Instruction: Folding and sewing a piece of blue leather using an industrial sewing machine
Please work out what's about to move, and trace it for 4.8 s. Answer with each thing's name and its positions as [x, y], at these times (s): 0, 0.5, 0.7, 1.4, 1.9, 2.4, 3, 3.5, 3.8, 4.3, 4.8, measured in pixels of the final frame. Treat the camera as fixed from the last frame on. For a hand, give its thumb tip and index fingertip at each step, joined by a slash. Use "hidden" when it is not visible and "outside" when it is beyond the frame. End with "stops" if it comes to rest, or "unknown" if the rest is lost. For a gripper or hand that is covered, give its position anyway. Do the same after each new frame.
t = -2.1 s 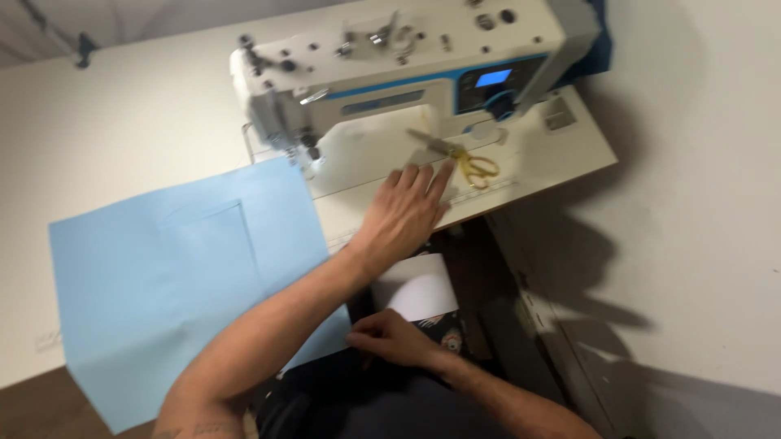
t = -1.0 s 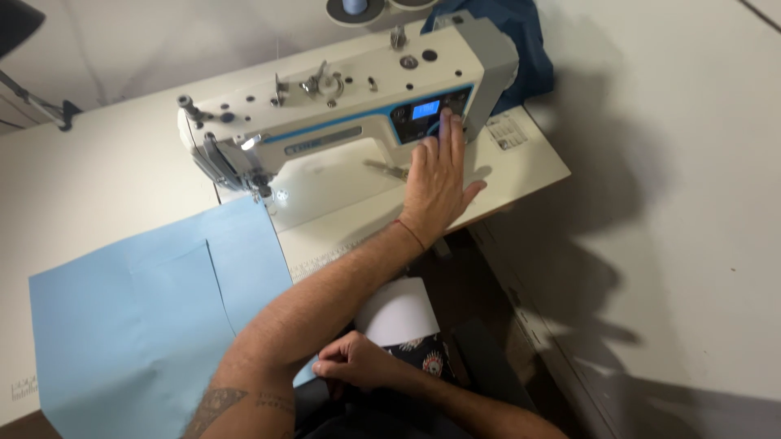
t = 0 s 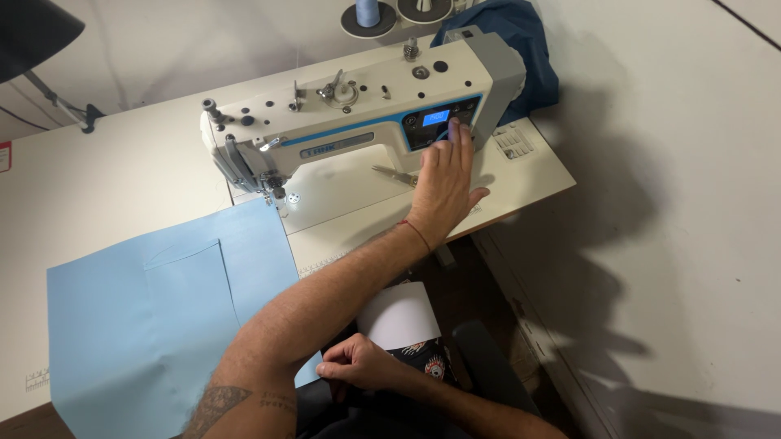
light blue leather piece with pocket: [181, 323] [178, 327] [179, 323] [175, 324] [183, 321] [184, 322] [182, 322] [180, 321] [169, 324] [167, 321] [167, 315]
left hand: [488, 191]/[462, 126] [488, 209]/[471, 151] [486, 238]/[461, 202] [466, 219]/[432, 164] [469, 217]/[433, 164] [469, 224]/[428, 173] [473, 230]/[430, 176] [449, 266]/[417, 218] [250, 280]/[210, 245] [224, 318]/[186, 272] [223, 311]/[183, 266]
right hand: [318, 370]/[339, 382] [316, 372]/[340, 381] [315, 370]/[334, 384] [316, 371]/[318, 380] [329, 370]/[327, 368] [327, 370]/[328, 371] [322, 371]/[328, 378] [325, 375]/[335, 385] [318, 371]/[328, 386] [320, 368]/[329, 381] [320, 360]/[328, 374]

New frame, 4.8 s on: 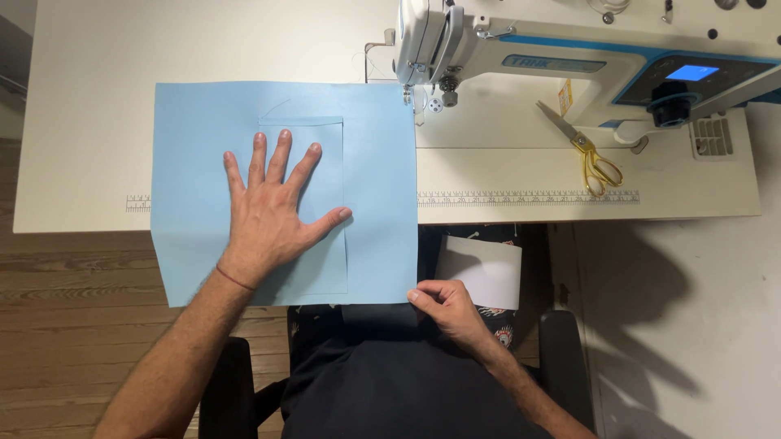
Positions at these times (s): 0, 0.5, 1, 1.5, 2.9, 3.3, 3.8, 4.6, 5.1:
light blue leather piece with pocket: [286, 193] [286, 184] [286, 178] [288, 177] [289, 177] [288, 170] [285, 161] [286, 147] [288, 133]
left hand: [350, 215]/[319, 147] [350, 206]/[320, 139] [350, 199]/[319, 133] [385, 261]/[380, 200] [411, 194]/[417, 150] [412, 187]/[420, 144] [407, 176]/[418, 134] [410, 167]/[395, 104] [409, 156]/[388, 72]
right hand: [411, 291]/[414, 307] [411, 287]/[415, 304] [415, 281]/[415, 295] [413, 282]/[410, 286] [415, 281]/[410, 287] [413, 274]/[407, 279] [410, 261]/[421, 284] [417, 253]/[411, 254] [418, 238]/[414, 244]

